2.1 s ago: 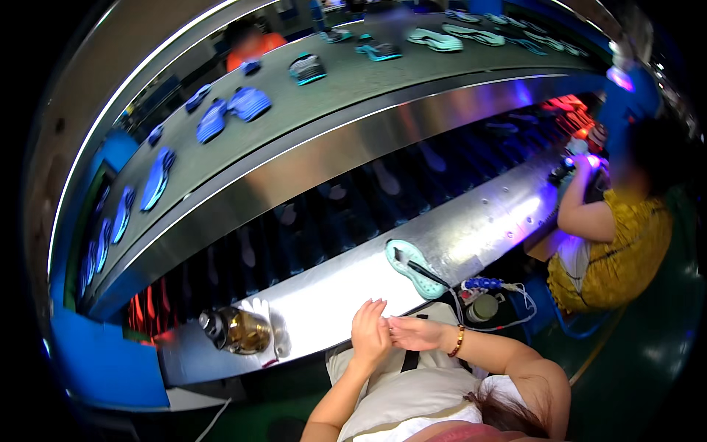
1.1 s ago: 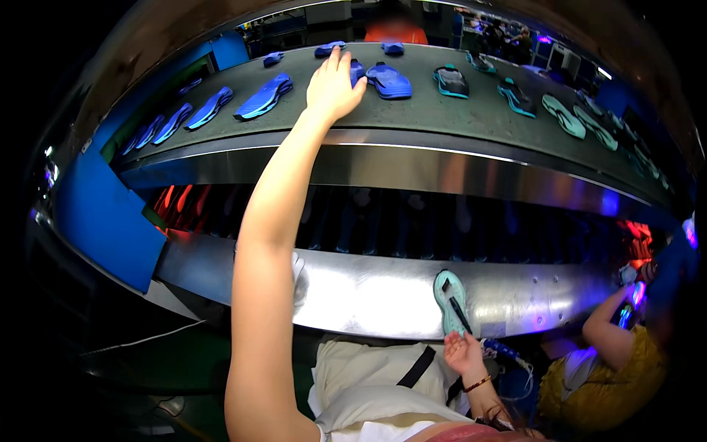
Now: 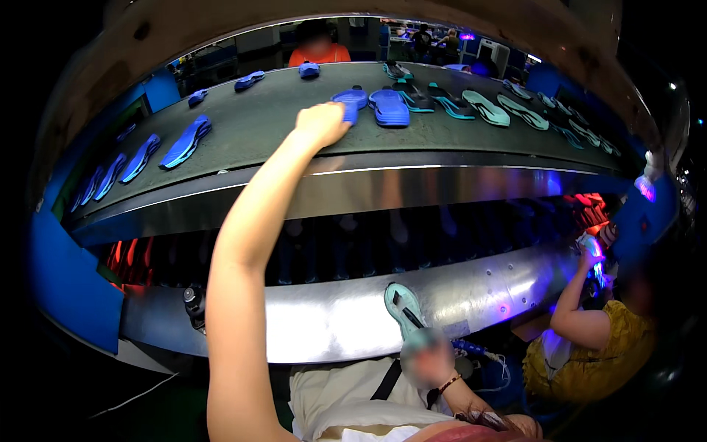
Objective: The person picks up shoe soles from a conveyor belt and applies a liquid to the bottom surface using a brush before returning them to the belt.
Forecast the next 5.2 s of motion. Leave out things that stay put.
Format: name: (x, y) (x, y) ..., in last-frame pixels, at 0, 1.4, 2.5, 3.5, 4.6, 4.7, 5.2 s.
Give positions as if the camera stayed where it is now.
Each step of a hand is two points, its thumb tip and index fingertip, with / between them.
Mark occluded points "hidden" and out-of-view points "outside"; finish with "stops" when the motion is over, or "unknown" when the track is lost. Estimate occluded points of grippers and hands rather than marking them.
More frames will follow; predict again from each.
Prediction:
blue shoe sole: (348, 105) (329, 335) (338, 327) (326, 322) (342, 301) (348, 307) (361, 345)
black brush with tube: (413, 319) (421, 296) (363, 334) (391, 332) (393, 340) (396, 351) (408, 348)
left hand: (345, 127)/(338, 114) (327, 338)/(341, 330) (307, 316)/(343, 308) (278, 306)/(341, 299) (311, 306)/(349, 297) (314, 310)/(346, 305) (352, 331)/(364, 340)
right hand: (440, 336)/(424, 348) (411, 291)/(410, 287) (346, 333)/(344, 322) (375, 341)/(367, 335) (377, 343)/(369, 338) (381, 363)/(370, 355) (390, 366)/(379, 358)

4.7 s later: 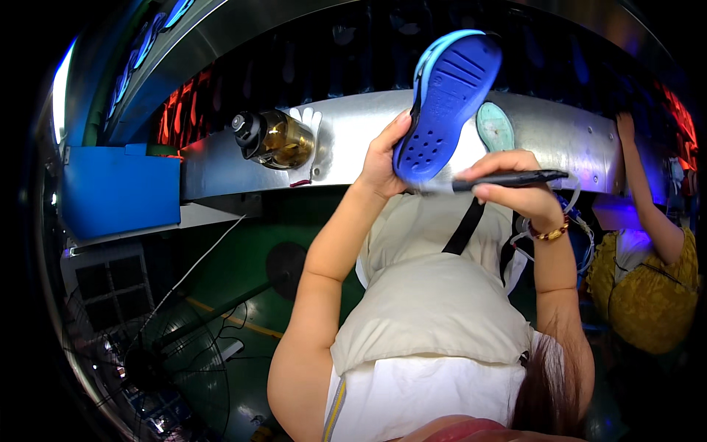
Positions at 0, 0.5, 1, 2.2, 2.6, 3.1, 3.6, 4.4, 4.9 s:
blue shoe sole: (444, 107) (455, 162) (444, 160) (410, 157) (403, 151) (402, 152) (404, 154) (425, 146) (426, 131)
black brush with tube: (497, 180) (513, 180) (528, 168) (466, 158) (463, 155) (466, 156) (466, 156) (489, 151) (491, 127)
left hand: (396, 111)/(438, 109) (444, 142)/(455, 157) (404, 126)/(428, 146) (387, 126)/(420, 132) (382, 124)/(413, 131) (382, 125)/(413, 132) (385, 127)/(416, 135) (387, 115)/(436, 120) (375, 101)/(438, 99)
right hand: (477, 193)/(466, 178) (488, 199)/(477, 184) (503, 186)/(494, 170) (440, 155)/(435, 152) (439, 153)/(434, 150) (442, 151)/(437, 149) (441, 153)/(436, 150) (462, 153)/(456, 140) (469, 126)/(464, 117)

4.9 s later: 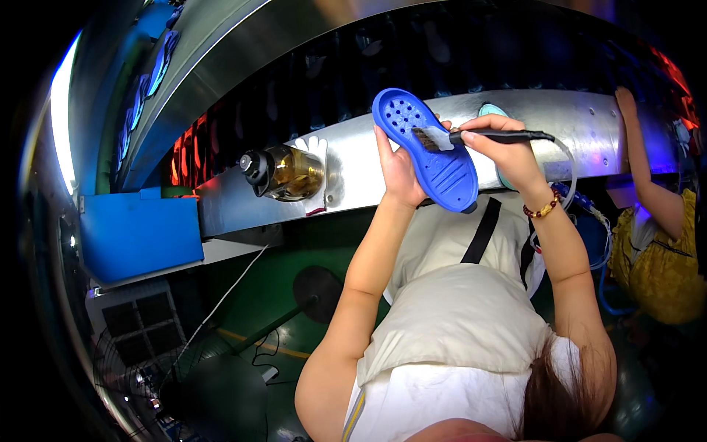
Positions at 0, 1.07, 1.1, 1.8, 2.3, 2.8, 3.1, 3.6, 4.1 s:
blue shoe sole: (426, 149) (397, 140) (397, 141) (419, 117) (404, 134) (396, 133) (407, 133) (414, 139) (414, 125)
black brush with tube: (488, 136) (501, 170) (498, 179) (487, 166) (464, 167) (461, 167) (468, 167) (460, 173) (477, 175)
left hand: (372, 127)/(433, 115) (329, 124)/(408, 105) (329, 124)/(408, 105) (382, 135)/(413, 115) (375, 146)/(402, 131) (366, 143)/(391, 131) (377, 140)/(402, 130) (381, 159)/(409, 141) (385, 136)/(410, 124)
right hand: (466, 139)/(460, 130) (480, 187)/(471, 174) (476, 194)/(468, 182) (462, 160)/(456, 156) (437, 162)/(434, 160) (433, 160)/(429, 159) (442, 161)/(439, 162) (433, 170)/(432, 168) (455, 173)/(450, 162)

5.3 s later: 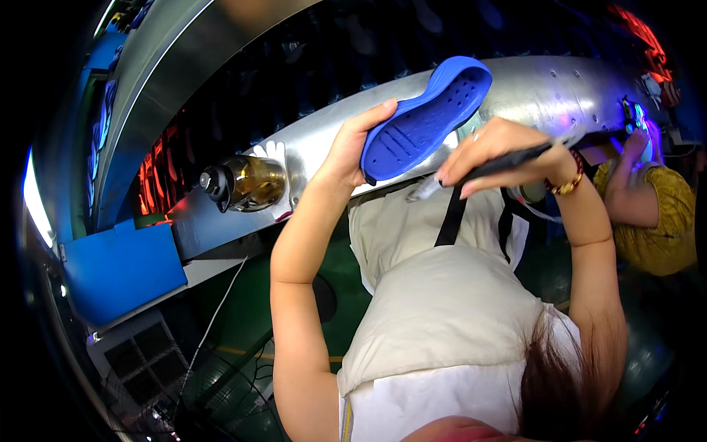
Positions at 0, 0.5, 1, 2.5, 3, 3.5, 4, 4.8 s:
blue shoe sole: (425, 122) (420, 137) (400, 128) hidden hidden hidden hidden hidden
blue shoe sole: outside outside outside hidden (201, 2) (367, 178) (359, 155) (411, 137)
black brush with tube: (495, 166) (502, 137) (485, 129) (488, 132) (485, 125) (481, 129) (485, 127) (444, 92)
left hand: (391, 96)/(420, 106) (394, 115)/(415, 123) (372, 125)/(402, 118) unknown
right hand: (466, 188)/(454, 172) (479, 167)/(466, 150) (462, 124)/(459, 125) (478, 117)/(463, 121) (477, 112)/(467, 114) (471, 117)/(462, 116) (465, 124)/(457, 115) (420, 96)/(413, 90)

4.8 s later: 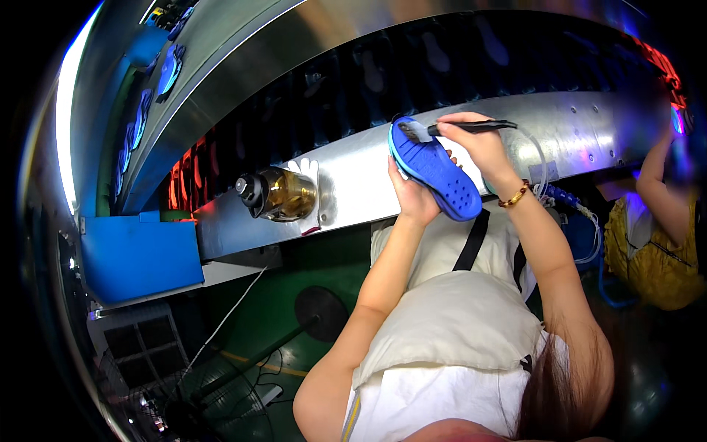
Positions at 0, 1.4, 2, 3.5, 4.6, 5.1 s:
blue shoe sole: (435, 168) (384, 149) (390, 124) (397, 165) (377, 156) (389, 130)
black brush with tube: (466, 127) (488, 172) (480, 166) (489, 174) (477, 179) (479, 196)
left hand: (386, 158)/(432, 140) (322, 155)/(386, 122) (347, 137)/(399, 109) (340, 151)/(396, 139) (323, 144)/(381, 115) (351, 143)/(392, 118)
right hand: (445, 130)/(439, 124) (464, 192)/(458, 178) (468, 165)/(457, 160) (464, 185)/(458, 172) (464, 193)/(456, 184) (454, 199)/(447, 187)

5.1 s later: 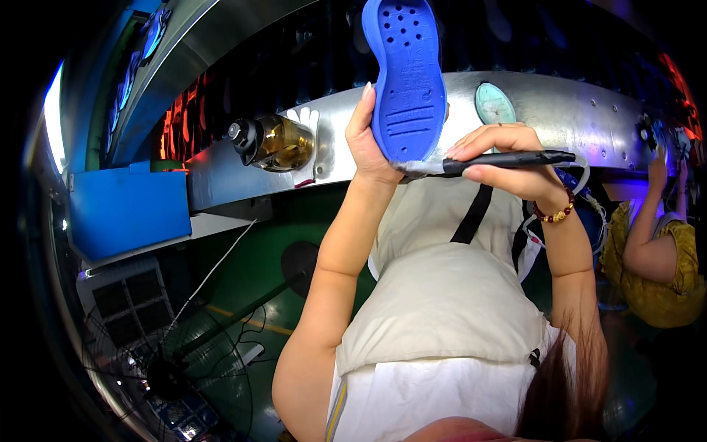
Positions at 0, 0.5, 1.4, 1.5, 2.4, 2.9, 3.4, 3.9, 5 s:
blue shoe sole: (405, 77) (459, 129) (438, 125) (439, 127) outside outside stops
black brush with tube: (497, 161) (506, 173) (515, 103) (520, 94) (523, 131) (531, 135) (538, 137) (536, 128) (461, 165)
black and teal shoe sole: hidden hidden hidden hidden hidden hidden hidden outside (396, 133)
left hand: (361, 86)/(411, 66) (425, 95)/(454, 102) (405, 109)/(439, 117) (407, 109)/(439, 117) (158, 27)/outside unknown
right hand: (470, 160)/(464, 146) (481, 191)/(469, 174) (487, 108)/(482, 104) (495, 94)/(491, 91) (521, 119)/(510, 119) (529, 123)/(518, 125) (535, 124)/(525, 125) (531, 115)/(522, 114) (440, 167)/(433, 156)

